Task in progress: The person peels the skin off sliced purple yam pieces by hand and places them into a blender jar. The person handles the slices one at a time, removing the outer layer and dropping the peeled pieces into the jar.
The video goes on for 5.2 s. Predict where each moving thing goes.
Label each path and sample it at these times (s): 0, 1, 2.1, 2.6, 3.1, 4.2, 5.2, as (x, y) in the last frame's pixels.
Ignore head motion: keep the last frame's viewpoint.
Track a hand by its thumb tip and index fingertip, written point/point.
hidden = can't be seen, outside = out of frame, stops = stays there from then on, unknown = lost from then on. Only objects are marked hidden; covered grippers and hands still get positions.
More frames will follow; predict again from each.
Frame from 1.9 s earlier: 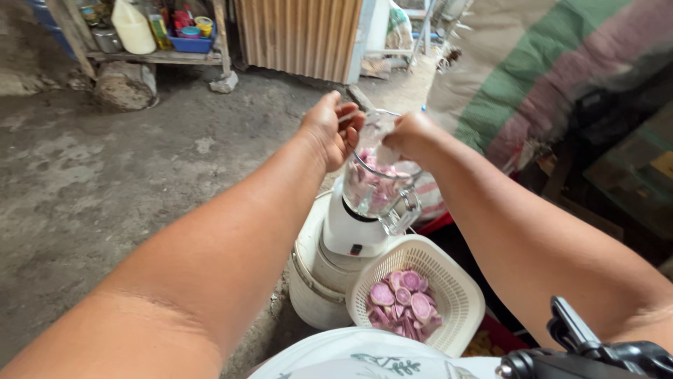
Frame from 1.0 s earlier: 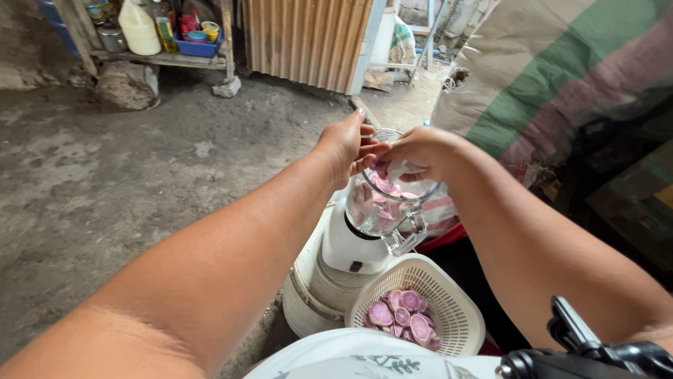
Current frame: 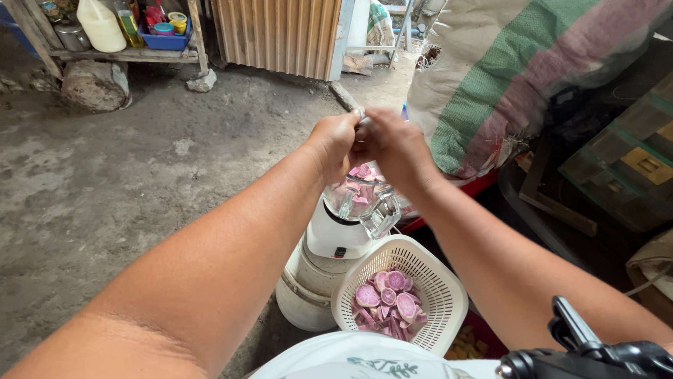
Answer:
white paper tissue: (361, 117) (391, 119) (370, 123) (385, 116) (387, 113) (390, 121) (377, 118)
left hand: (359, 109)/(374, 122) (365, 120)/(368, 117) (358, 115)/(364, 127) (366, 131)/(360, 116) (371, 134)/(382, 129) (375, 124)/(363, 116) (369, 123)/(381, 134)
right hand: (369, 138)/(366, 114) (387, 119)/(379, 113) (368, 134)/(361, 110) (381, 123)/(374, 118) (386, 121)/(375, 118) (396, 112)/(380, 111) (375, 123)/(368, 108)

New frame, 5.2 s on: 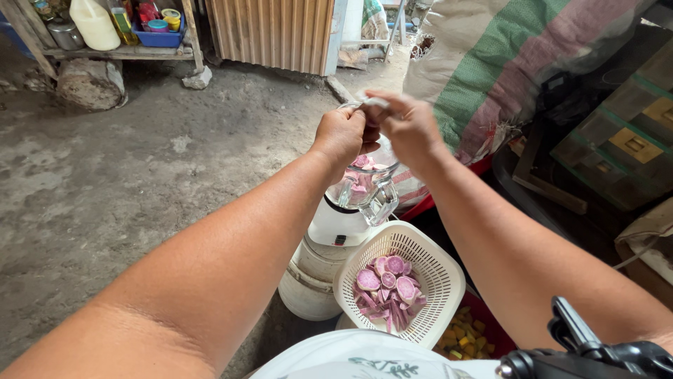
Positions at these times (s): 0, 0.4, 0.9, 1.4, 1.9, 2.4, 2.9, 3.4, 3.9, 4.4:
white paper tissue: (373, 105) (372, 121) (375, 115) (377, 108) (379, 120) (395, 107) (393, 120) (432, 194) (438, 246) (438, 131)
small dark purple yam slice: hidden hidden (371, 116) (376, 119) (378, 123) (379, 110) (383, 114) (423, 190) (398, 293) (398, 293)
left hand: (366, 111)/(378, 121) (360, 99)/(373, 119) (378, 115)/(369, 123) (370, 114)/(373, 110) (373, 117)/(367, 118) (374, 110)/(367, 110) (378, 114)/(374, 118) (370, 144)/(369, 143) (357, 158)/(356, 158) (355, 118)/(354, 121)
right hand: (371, 110)/(364, 95) (373, 111)/(364, 98) (378, 110)/(370, 106) (385, 100)/(377, 93) (380, 110)/(375, 106) (404, 98)/(400, 92) (394, 107)/(394, 101) (435, 180)/(431, 177) (433, 236)/(431, 234) (446, 119)/(439, 115)

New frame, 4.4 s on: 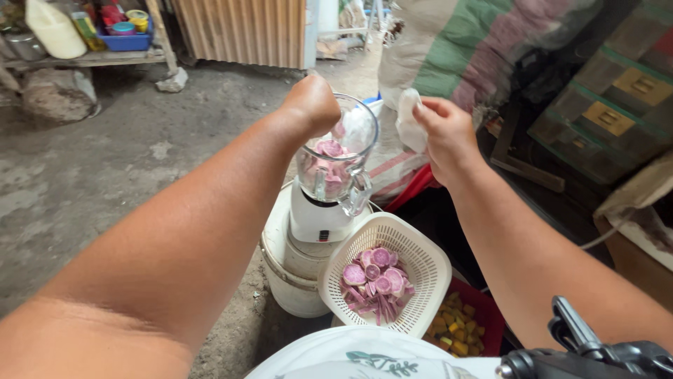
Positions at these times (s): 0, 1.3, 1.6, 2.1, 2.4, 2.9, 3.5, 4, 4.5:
white paper tissue: (410, 119) (356, 92) (360, 99) (351, 101) (353, 100) (343, 104) (338, 111) (342, 115) (337, 106)
oblong purple yam slice: (338, 128) (336, 106) (333, 100) (332, 97) (337, 100) (332, 98) (332, 103) (332, 110) (332, 117)
left hand: (327, 111)/(326, 114) (327, 109)/(324, 92) (320, 105)/(320, 88) (327, 104)/(326, 92) (328, 102)/(332, 103) (329, 92)/(336, 112) (329, 93)/(342, 111) (332, 93)/(345, 112) (334, 88)/(343, 114)
right hand: (417, 106)/(411, 103) (360, 90)/(358, 91) (371, 80)/(364, 82) (351, 91)/(358, 90) (352, 91)/(359, 93) (342, 98)/(349, 97) (337, 111)/(335, 105) (341, 102)/(341, 99) (340, 107)/(336, 100)

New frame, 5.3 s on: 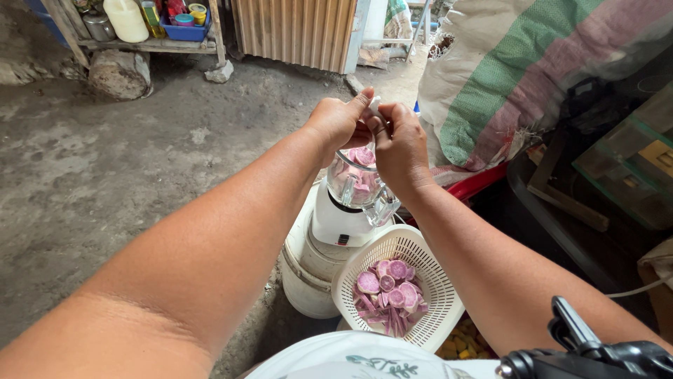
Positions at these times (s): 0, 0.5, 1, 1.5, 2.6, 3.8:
white paper tissue: (375, 107) (394, 102) (369, 110) (385, 106) (449, 101) (425, 255)
oblong purple yam slice: (363, 115) (362, 108) (377, 115) (393, 122) (426, 100) (389, 286)
left hand: (371, 90)/(371, 120) (371, 96)/(367, 110) (382, 128)/(382, 131) (396, 135)/(398, 135) (383, 103)/(380, 122) (368, 130)/(368, 135)
right hand: (371, 117)/(378, 115) (399, 98)/(397, 96) (381, 107)/(375, 103) (400, 99)/(395, 99) (438, 108)/(434, 108) (424, 247)/(420, 247)

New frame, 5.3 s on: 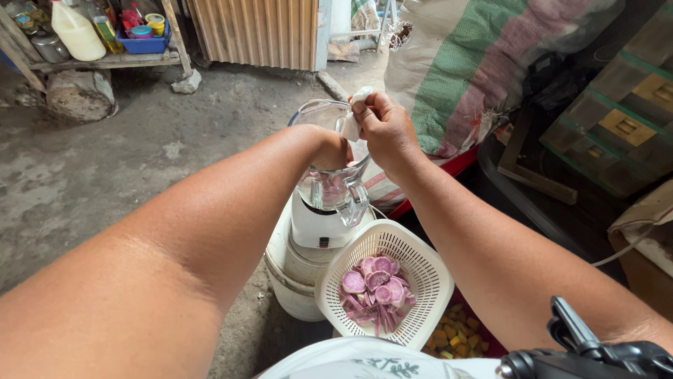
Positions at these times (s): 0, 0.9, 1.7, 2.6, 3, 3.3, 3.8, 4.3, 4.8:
white paper tissue: (355, 113) (356, 110) (348, 104) (368, 101) (334, 101) (335, 112) (358, 90) (332, 101) (332, 94)
left hand: (340, 167)/(343, 161) (346, 168)/(338, 161) (336, 115)/(338, 112) (334, 114)/(342, 107) (327, 114)/(311, 96) (334, 113)/(316, 98) (332, 111)/(325, 98) (337, 108)/(336, 107) (334, 104)/(326, 100)
right hand: (355, 102)/(350, 105) (358, 100)/(350, 101) (347, 95)/(355, 86) (370, 96)/(371, 90) (339, 99)/(335, 92) (344, 106)/(341, 99) (364, 83)/(360, 85) (337, 102)/(328, 93) (339, 92)/(335, 91)

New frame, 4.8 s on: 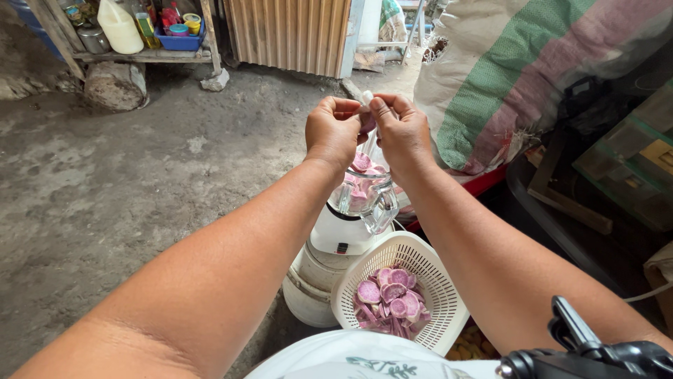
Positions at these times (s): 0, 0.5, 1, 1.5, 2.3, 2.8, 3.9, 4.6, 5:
white paper tissue: (366, 101) (379, 105) (380, 112) (388, 114) (386, 105) (360, 116) (394, 104) (402, 104) (401, 101)
round purple yam slice: (367, 120) (367, 113) (363, 114) (370, 109) (365, 115) (366, 117) (383, 119) stops
left hand: (367, 111)/(359, 106) (361, 107)/(353, 101) (350, 98)/(357, 97) (315, 81)/(309, 78) (360, 113)/(372, 109) (363, 125)/(376, 118) (384, 117)/(383, 114) (385, 120)/(381, 117) (381, 114)/(379, 112)
right hand: (374, 99)/(369, 98) (383, 97)/(376, 100) (380, 105)/(378, 100) (387, 102)/(386, 97) (391, 99)/(395, 95) (365, 122)/(370, 120) (396, 103)/(395, 110) (393, 109)/(399, 105) (393, 106)/(399, 100)

